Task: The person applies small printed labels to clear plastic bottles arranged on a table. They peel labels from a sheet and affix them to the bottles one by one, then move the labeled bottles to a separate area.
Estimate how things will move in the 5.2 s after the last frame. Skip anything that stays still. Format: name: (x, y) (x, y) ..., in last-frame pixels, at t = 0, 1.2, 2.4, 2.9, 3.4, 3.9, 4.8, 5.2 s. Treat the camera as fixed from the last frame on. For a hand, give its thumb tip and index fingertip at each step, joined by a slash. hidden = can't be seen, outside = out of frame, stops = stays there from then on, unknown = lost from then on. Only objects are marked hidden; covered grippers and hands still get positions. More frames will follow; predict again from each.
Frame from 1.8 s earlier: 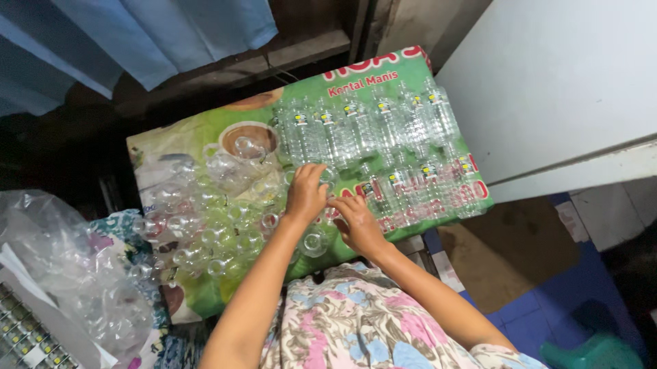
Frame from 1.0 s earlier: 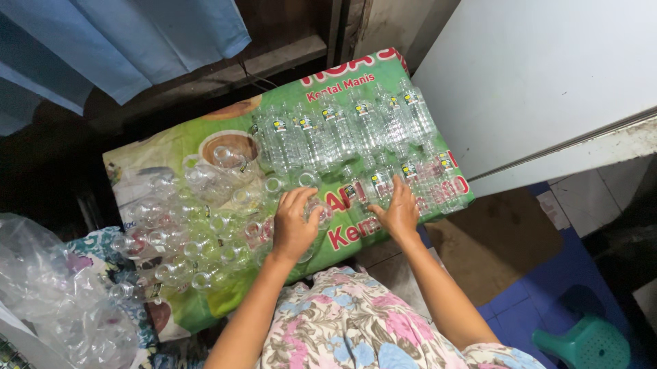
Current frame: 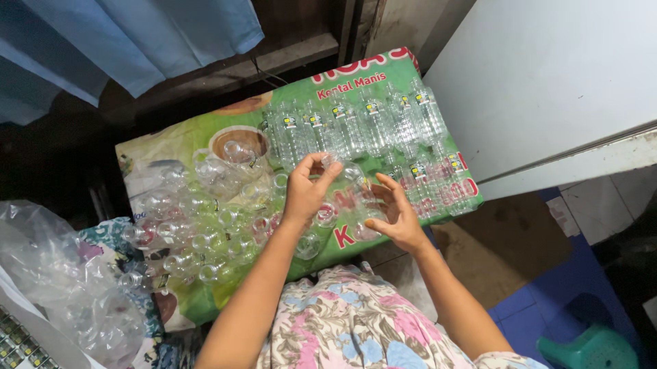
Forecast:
clear labeled plastic bottle: (359, 198) (334, 166) (346, 172) stops
clear labeled plastic bottle: hidden (375, 205) (354, 203) (345, 200) (334, 207) (334, 207) hidden hidden
clear labeled plastic bottle: (441, 184) (441, 184) (441, 184) (441, 184) (441, 184) (441, 184) (443, 177) (455, 182)
left hand: (337, 167)/(333, 160) (340, 164)/(327, 147) (343, 178)/(340, 162) (336, 190)/(327, 196) (384, 205)/(394, 195) (420, 200)/(430, 194) (409, 198)/(408, 189) (418, 188)/(413, 178)
right hand: (368, 223)/(378, 178) (364, 196)/(377, 176) (348, 210)/(355, 187) (352, 197)/(351, 193) (299, 279)/(294, 247) (353, 239)/(341, 230) (437, 187)/(466, 160) (452, 184)/(477, 165)

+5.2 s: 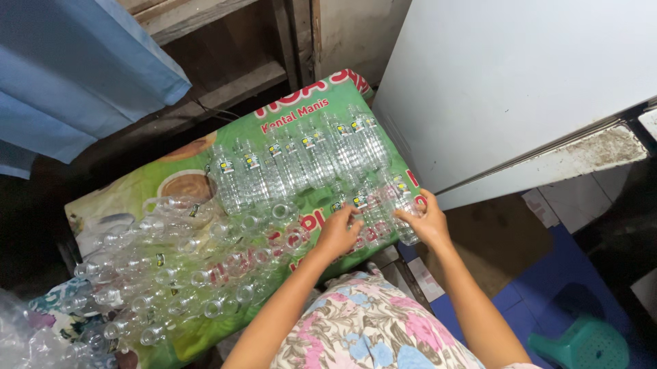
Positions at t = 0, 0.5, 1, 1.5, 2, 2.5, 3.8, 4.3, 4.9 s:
clear labeled plastic bottle: (401, 210) (350, 201) (329, 206) (320, 205) (316, 206) (317, 210) (322, 226) stops
clear labeled plastic bottle: (368, 214) (368, 214) (373, 217) (370, 216) (380, 236) (368, 234) (343, 253) (334, 253) (339, 257)
left hand: (362, 223)/(357, 213) (332, 178)/(333, 170) (341, 202)/(324, 186) (330, 207)/(317, 193) (324, 208)/(312, 194) (330, 201)/(316, 189) (334, 263)/(338, 246) (328, 263)/(330, 250) (355, 251)/(355, 242)
right hand: (397, 214)/(422, 190) (362, 230)/(370, 186) (359, 221)/(384, 186) (356, 225)/(380, 190) (370, 232)/(387, 208) (366, 240)/(376, 198) (340, 257)/(341, 242) (336, 255)/(338, 243) (356, 242)/(369, 215)

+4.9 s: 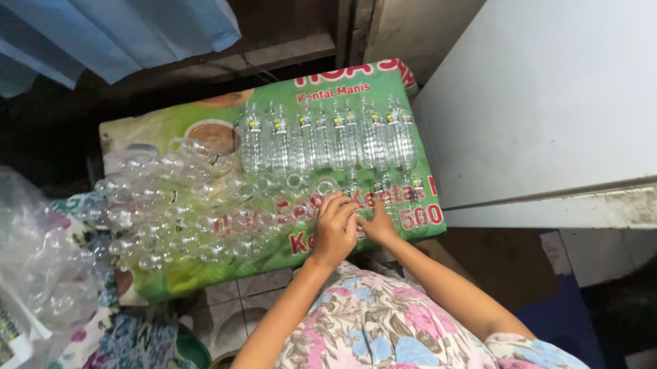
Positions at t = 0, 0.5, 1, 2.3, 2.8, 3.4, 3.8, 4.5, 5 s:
clear labeled plastic bottle: (359, 205) (359, 207) (371, 219) (357, 183) (357, 179) stops
clear labeled plastic bottle: (389, 201) (389, 201) (389, 201) (387, 205) (381, 210) (389, 215) (372, 216) (364, 208) (364, 208)
left hand: (353, 215)/(355, 206) (349, 217)/(349, 209) (367, 187)/(353, 167) (364, 185)/(357, 168) (357, 184)/(348, 168) (347, 181)/(340, 168) (355, 188)/(350, 175) (368, 195)/(365, 184) (416, 217)/(392, 190)
right hand: (356, 217)/(376, 196) (350, 225)/(378, 201) (383, 246)/(385, 207) (371, 194)/(389, 177) (366, 189)/(380, 180) (377, 208)/(379, 189) (368, 222)/(364, 201) (404, 212)/(435, 188) (412, 220)/(431, 192)

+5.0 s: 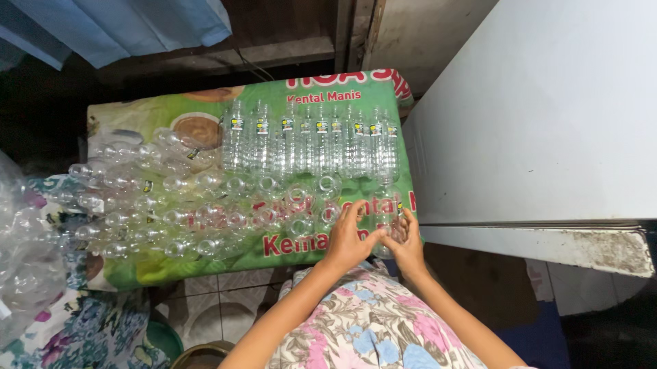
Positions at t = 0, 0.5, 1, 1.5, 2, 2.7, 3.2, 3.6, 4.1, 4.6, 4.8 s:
clear labeled plastic bottle: (388, 219) (372, 203) (331, 191) (209, 148) (334, 164) (352, 181) (359, 181) stops
clear labeled plastic bottle: (377, 144) (377, 144) (377, 144) (377, 144) (377, 144) (377, 144) (384, 141) (388, 144) (372, 150) (398, 170) (394, 178)
left hand: (382, 232)/(362, 203) (378, 230)/(356, 189) (343, 220)/(314, 172) (208, 174)/(184, 141) (222, 161)/(213, 135) (297, 173)/(298, 150) (316, 170)/(316, 148) (326, 172)/(325, 151) (381, 175)/(361, 126) (371, 189)/(371, 142) (350, 180)/(352, 154)
right hand: (383, 235)/(405, 209) (384, 233)/(401, 186) (342, 197)/(339, 169) (231, 147)/(217, 119) (346, 156)/(354, 140) (349, 186)/(352, 171) (373, 147)/(405, 125) (376, 162)/(407, 140) (375, 183)/(396, 135) (412, 164)/(421, 142) (403, 174)/(411, 158)

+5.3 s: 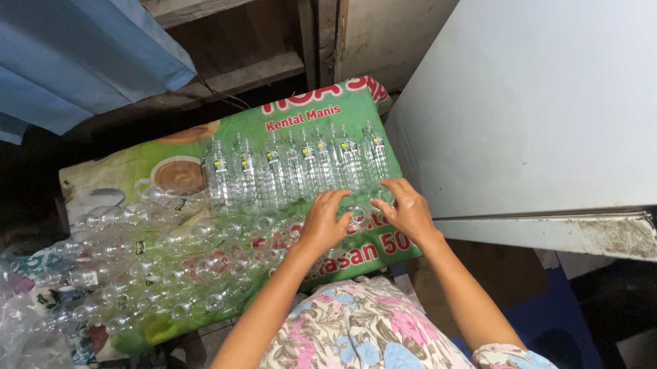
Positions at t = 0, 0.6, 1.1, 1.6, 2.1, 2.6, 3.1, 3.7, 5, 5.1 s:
clear labeled plastic bottle: (377, 153) (380, 156) (401, 140) (392, 212) (403, 245) (384, 238) hidden hidden hidden hidden
clear labeled plastic bottle: (351, 160) (351, 160) (351, 160) (351, 160) (351, 160) (351, 160) (348, 171) (346, 162) (364, 261) (362, 259)
left hand: (350, 215)/(347, 193) (349, 209)/(346, 187) (359, 201)/(347, 178) (395, 240)/(382, 188) (373, 244)/(373, 203) (356, 232)/(356, 204) (336, 225)/(329, 204) (324, 219)/(311, 200) (326, 261)/(331, 235) (325, 261)/(330, 236)
right hand: (378, 202)/(385, 183) (373, 176)/(398, 152) (394, 176)/(414, 139) (408, 242)/(432, 179) (408, 247)/(410, 222) (380, 252)/(381, 230) (336, 192)/(353, 156) (335, 180)/(366, 144) (356, 271)/(366, 251) (351, 273)/(362, 252)

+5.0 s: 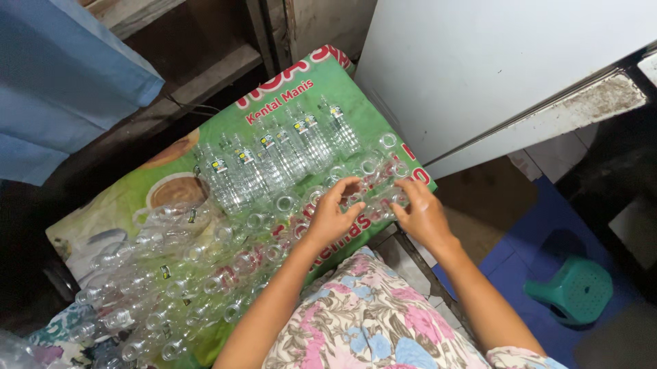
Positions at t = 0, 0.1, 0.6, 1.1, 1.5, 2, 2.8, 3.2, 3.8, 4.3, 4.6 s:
clear labeled plastic bottle: (317, 138) (317, 138) (317, 138) (316, 136) (312, 138) (318, 126) (402, 92) (398, 134) (399, 142) (387, 139) (373, 140)
left hand: (362, 206)/(357, 180) (362, 206)/(357, 181) (351, 198)/(344, 178) (316, 182)/(301, 168) (303, 188)/(288, 176) (351, 154)/(299, 126) (360, 162)/(338, 129) (372, 164)/(378, 143) (371, 161)/(376, 152) (373, 159)/(371, 137) (357, 148)/(344, 126)
right hand: (393, 203)/(397, 181) (387, 210)/(391, 187) (378, 203)/(382, 178) (303, 156)/(316, 113) (300, 157)/(314, 114) (344, 149)/(330, 92) (411, 88)/(417, 56) (405, 128)/(408, 102) (402, 145)/(401, 120) (387, 137)/(387, 111) (347, 112)/(349, 89)

